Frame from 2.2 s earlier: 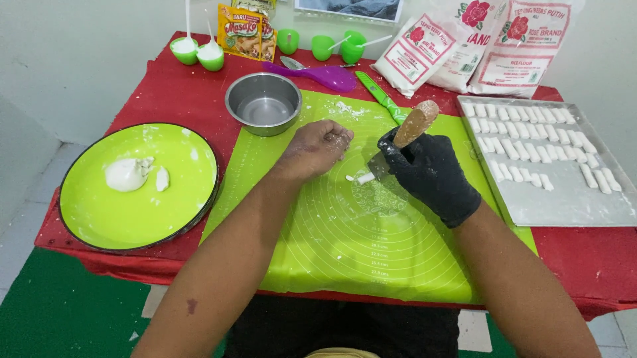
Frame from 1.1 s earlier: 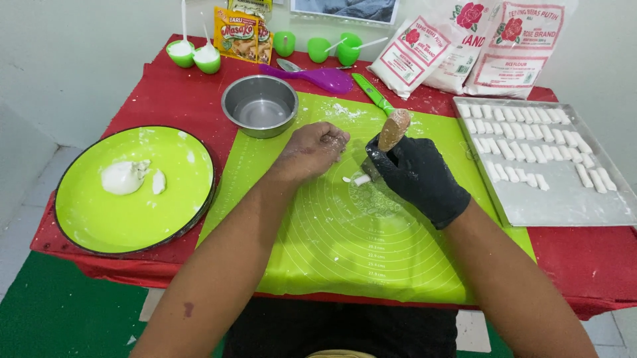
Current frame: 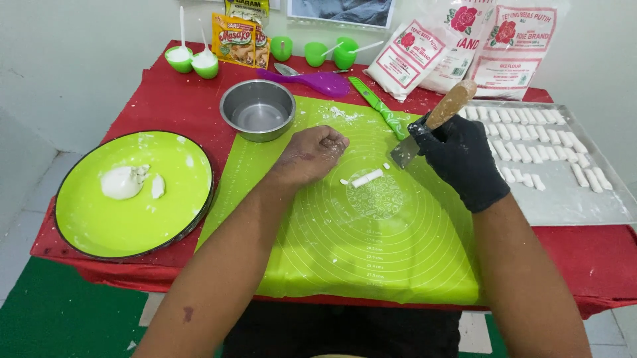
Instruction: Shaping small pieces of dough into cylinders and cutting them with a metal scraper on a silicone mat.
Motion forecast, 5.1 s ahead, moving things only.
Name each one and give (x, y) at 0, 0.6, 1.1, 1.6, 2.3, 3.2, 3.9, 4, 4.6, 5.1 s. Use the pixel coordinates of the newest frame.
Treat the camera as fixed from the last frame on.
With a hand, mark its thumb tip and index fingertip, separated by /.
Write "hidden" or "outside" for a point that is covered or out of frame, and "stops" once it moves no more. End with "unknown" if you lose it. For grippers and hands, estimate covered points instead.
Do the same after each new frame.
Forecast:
metal scraper with wooden handle: (430, 125) (425, 147) (412, 166) (392, 140) stops
tiny white dough scrap: (343, 182) (343, 182) (345, 182) (345, 154) hidden hidden hidden hidden hidden (234, 133)
tiny white dough scrap: (386, 166) (386, 166) (386, 166) (382, 164) hidden hidden hidden hidden hidden (239, 132)
left hand: (340, 141)/(342, 143) (341, 167)/(345, 167) (340, 182)/(342, 178) (343, 158)/(345, 148) (352, 148)/(352, 144) (366, 160)/(369, 159) (363, 160)/(363, 151) (364, 163)/(363, 156) (364, 156)/(364, 151) (242, 143)/(233, 124)
right hand: (418, 125)/(419, 130) (413, 153)/(425, 162) (402, 168)/(413, 156) (389, 166)/(385, 165) (370, 157)/(365, 152) (371, 161)/(368, 155) (368, 161)/(368, 150) (364, 165)/(365, 156) (367, 161)/(367, 149) (377, 147)/(383, 129)

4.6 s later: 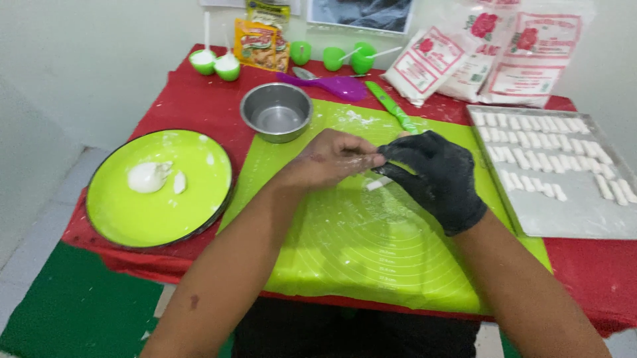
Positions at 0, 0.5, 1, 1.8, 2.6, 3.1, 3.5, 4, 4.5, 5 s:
metal scraper with wooden handle: (406, 136) (406, 136) (406, 136) (429, 168) (457, 137) (462, 138) (446, 146) (451, 138) (442, 145) (444, 143)
tiny white dough scrap: hidden (254, 132) (221, 152) (178, 179) stops
left hand: (380, 158)/(379, 153) (261, 142)/(254, 123) (187, 161)/(177, 143) (370, 157)/(374, 148) (373, 155)/(372, 152) (372, 155)/(374, 150) (372, 155)/(375, 150) (370, 155)/(374, 151) (371, 155)/(374, 151) (381, 145)/(384, 141)
right hand: (382, 164)/(383, 152) (393, 150)/(400, 132) (402, 140)/(401, 127) (417, 169)/(422, 152) (406, 137)/(419, 131) (442, 131)/(445, 140) (426, 138)/(429, 141) (435, 134)/(439, 134) (424, 140)/(428, 143) (427, 137)/(428, 138)

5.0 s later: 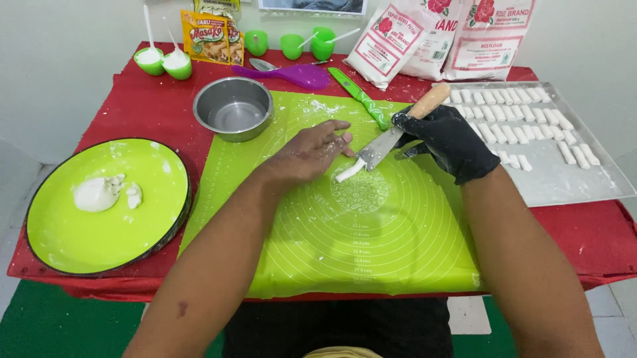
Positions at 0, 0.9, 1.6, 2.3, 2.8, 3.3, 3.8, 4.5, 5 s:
left hand: (345, 133)/(350, 128) (345, 125)/(352, 132) (341, 117)/(351, 123) (343, 121)/(340, 134) (350, 122)/(348, 133) stops
right hand: (392, 120)/(394, 121) (393, 122)/(398, 122) (384, 128)/(389, 132) (380, 128)/(386, 133) (379, 128)/(385, 134) (384, 127)/(387, 130) stops

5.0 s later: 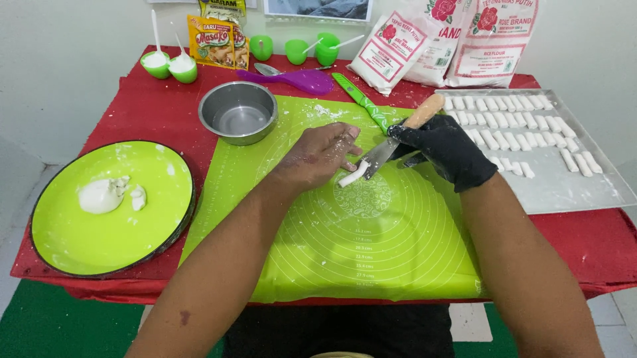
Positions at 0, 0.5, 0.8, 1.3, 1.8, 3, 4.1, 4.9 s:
metal scraper with wooden handle: (400, 135) (394, 138) (379, 143) (379, 143) (366, 144) (401, 125) (399, 132) (397, 135)
left hand: (353, 129)/(358, 136) (340, 133)/(345, 137) (340, 129)/(344, 134) (340, 128)/(344, 134) (340, 129)/(343, 134) (342, 132)/(345, 134) (358, 126)/(350, 107) (348, 120)/(343, 95)
right hand: (388, 132)/(393, 134) (381, 131)/(384, 133) (366, 136)/(373, 139) (365, 141)/(371, 141) (357, 149)/(367, 147) (390, 115)/(394, 125) (388, 127)/(391, 132) (385, 127)/(393, 136)

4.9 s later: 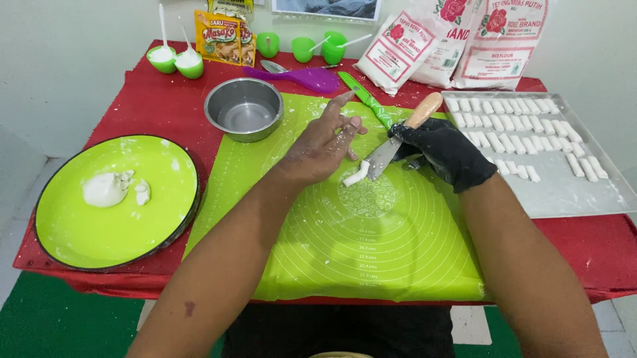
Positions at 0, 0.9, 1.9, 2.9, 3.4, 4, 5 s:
metal scraper with wooden handle: (402, 135) (401, 137) (401, 138) (411, 122) (415, 122) (423, 114) (448, 141)
short white dough cylinder: (363, 170) (365, 169) (366, 169) (371, 158) (372, 154) (375, 133) (381, 149)
left hand: (355, 119)/(350, 94) (355, 117)/(356, 103) (356, 122)/(358, 106) (356, 120)/(354, 105) (355, 121)/(352, 107) (378, 159)/(369, 110) (386, 167)/(387, 141)
right hand: (391, 127)/(398, 137) (392, 127)/(396, 136) (391, 129)/(395, 139) (403, 121)/(407, 127) (403, 117)/(408, 121) (420, 99)/(423, 110) (475, 151)/(449, 139)

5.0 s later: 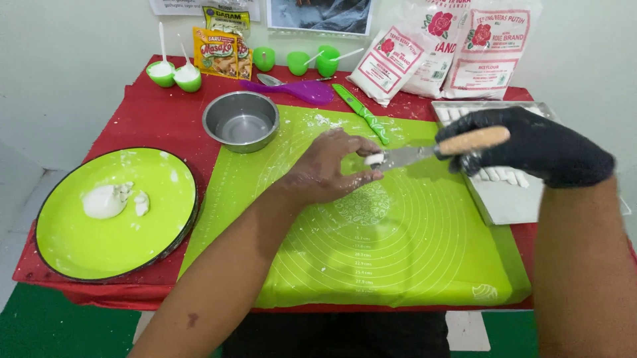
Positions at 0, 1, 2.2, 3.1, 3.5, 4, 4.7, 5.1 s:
metal scraper with wooden handle: (438, 150) (600, 186) (584, 186) (559, 177) (553, 174) (556, 175) (558, 179) (566, 183)
short white dough cylinder: (374, 159) (583, 163) (565, 167) (547, 162) (543, 163) (547, 164) stops
left hand: (379, 176)/(380, 150) (370, 166)/(374, 135) (365, 168)/(371, 134) stops
right hand: (464, 160)/(439, 148) (604, 204)/(596, 179) (589, 197)/(579, 177) (573, 193)/(550, 169) (582, 193)/(565, 184) (572, 196)/(551, 170) (589, 198)/(552, 174) (589, 196)/(554, 180)

